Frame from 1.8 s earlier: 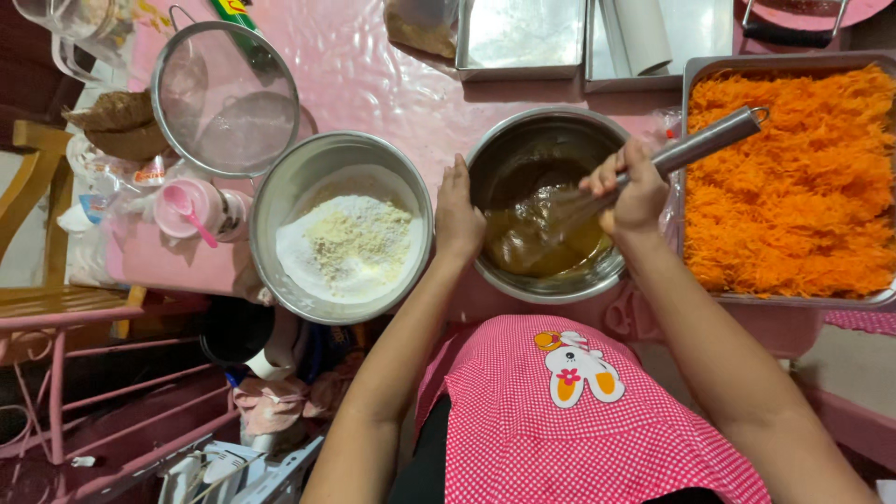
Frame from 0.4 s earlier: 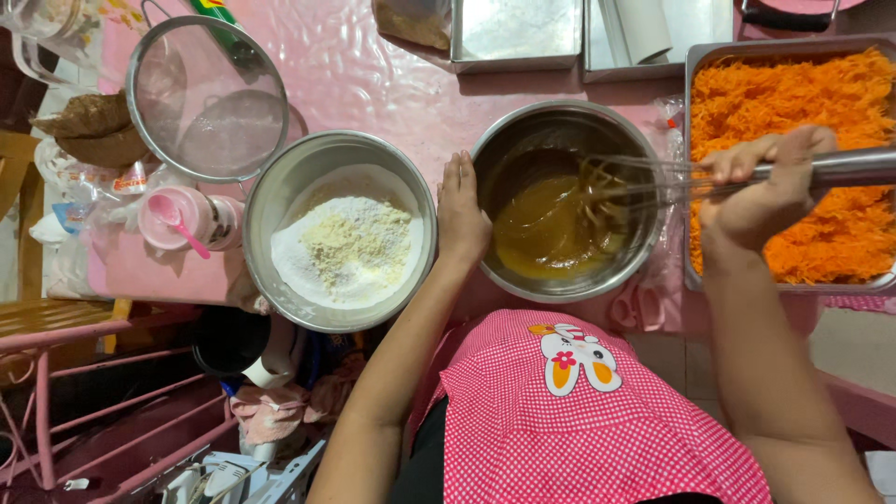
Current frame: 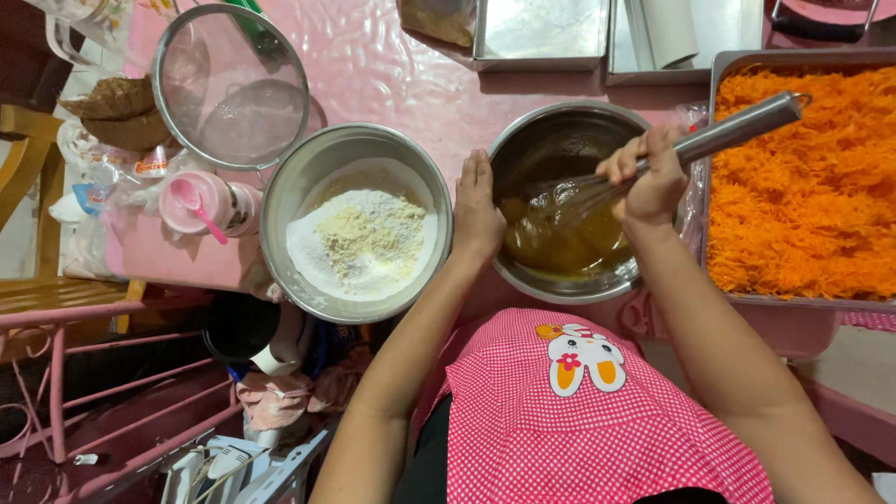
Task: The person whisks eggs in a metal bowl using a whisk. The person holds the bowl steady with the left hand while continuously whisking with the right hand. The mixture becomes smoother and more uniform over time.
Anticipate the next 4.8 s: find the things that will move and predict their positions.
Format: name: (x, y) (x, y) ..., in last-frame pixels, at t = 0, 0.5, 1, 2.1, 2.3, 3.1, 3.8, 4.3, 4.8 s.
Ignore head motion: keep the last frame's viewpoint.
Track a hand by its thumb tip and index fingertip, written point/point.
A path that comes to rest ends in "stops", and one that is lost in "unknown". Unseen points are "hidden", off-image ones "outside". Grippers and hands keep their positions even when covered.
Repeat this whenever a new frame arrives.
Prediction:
metal balloon whisk: (658, 161) (753, 180) (672, 193) (699, 200) (789, 206) (711, 198) (682, 202) (829, 211) (778, 187)
right hand: (656, 123)/(645, 156) (774, 134)/(774, 156) (684, 157)/(666, 184) (686, 173)/(687, 196) (789, 165)/(783, 199) (692, 170)/(697, 200) (697, 168)/(673, 194) outside/(875, 196) (836, 148)/(793, 168)

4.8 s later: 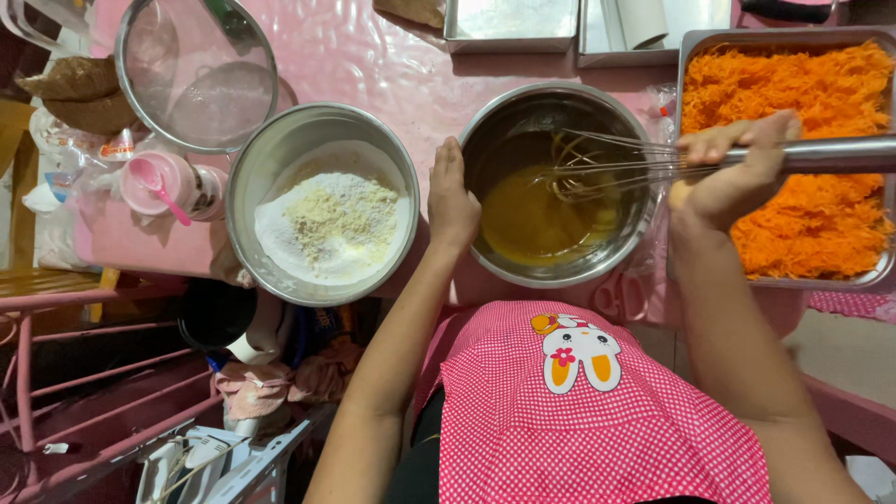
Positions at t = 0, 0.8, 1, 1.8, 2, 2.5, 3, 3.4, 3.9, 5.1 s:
metal balloon whisk: (728, 158) (728, 178) (701, 152) (747, 178) (733, 151) (627, 163) (704, 131) (632, 157) (745, 168) (621, 145)
right hand: (781, 116)/(743, 139) (741, 141)/(738, 163) (719, 119)/(701, 136) (818, 133)/(789, 158) (795, 110)/(754, 139) (626, 126)/(621, 157) (721, 88)/(709, 109) (656, 116)/(631, 146) (834, 115)/(809, 141) (631, 104)/(614, 137)

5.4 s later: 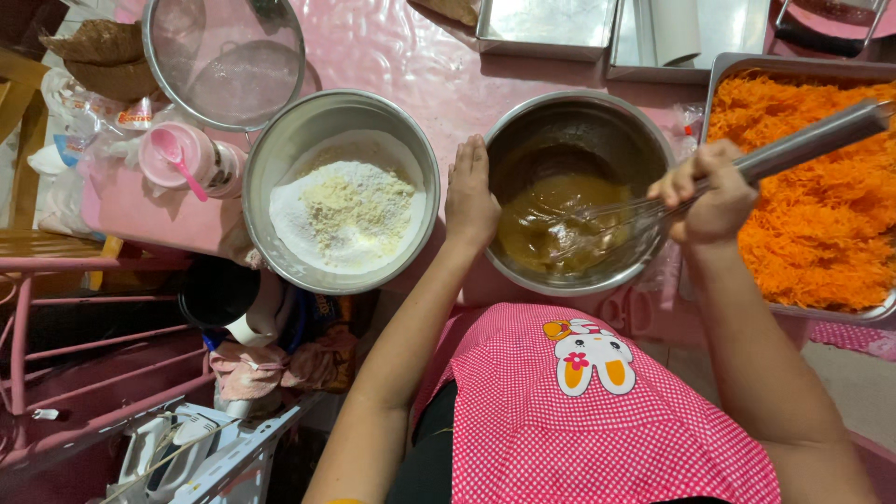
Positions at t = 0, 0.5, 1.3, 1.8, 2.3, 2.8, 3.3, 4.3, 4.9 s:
metal balloon whisk: (700, 188) (684, 134) (728, 159) (685, 205) (725, 163) (680, 194) (711, 136) (699, 155) (744, 185)
right hand: (703, 149)/(702, 168) (735, 94)/(694, 120) (768, 122)/(745, 138) (667, 179)/(673, 203) (778, 129)/(731, 147) (682, 160)/(683, 177) (753, 102)/(711, 121) (735, 114)/(710, 131) (805, 133)/(770, 164)

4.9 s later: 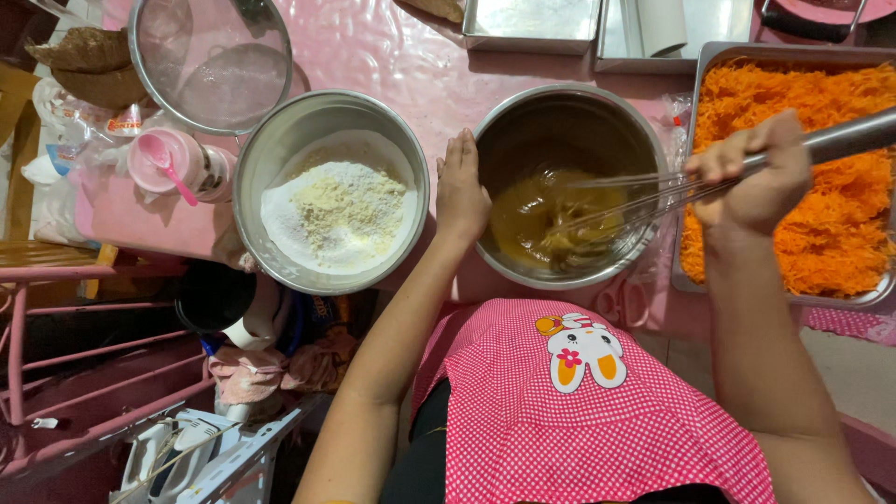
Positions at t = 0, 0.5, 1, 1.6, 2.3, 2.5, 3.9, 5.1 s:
metal balloon whisk: (728, 171) (758, 145) (642, 172) (715, 123) (681, 184) (718, 159) (762, 186) (763, 191)
right hand: (786, 116)/(754, 149) (845, 101)/(793, 126) (638, 137)/(633, 165) (747, 76)/(730, 93) (679, 149)/(681, 170) (739, 115)/(735, 134) (873, 142)/(846, 172) (870, 147)/(838, 177)

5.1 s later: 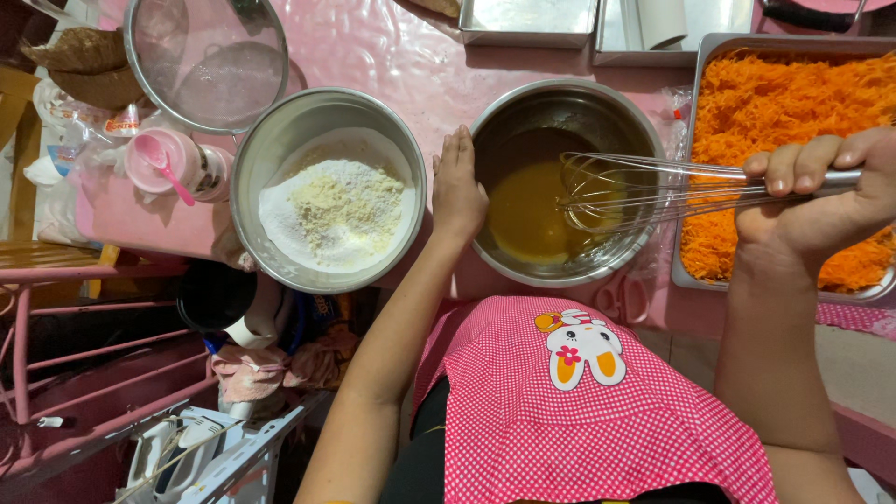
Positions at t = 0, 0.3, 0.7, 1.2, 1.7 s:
metal balloon whisk: (763, 185) (752, 184) (721, 182) (675, 190) (658, 196)
right hand: (873, 139)/(840, 170) (867, 140)/(814, 172) (754, 140)/(736, 164) (680, 151)/(668, 172) (658, 164)/(653, 181)

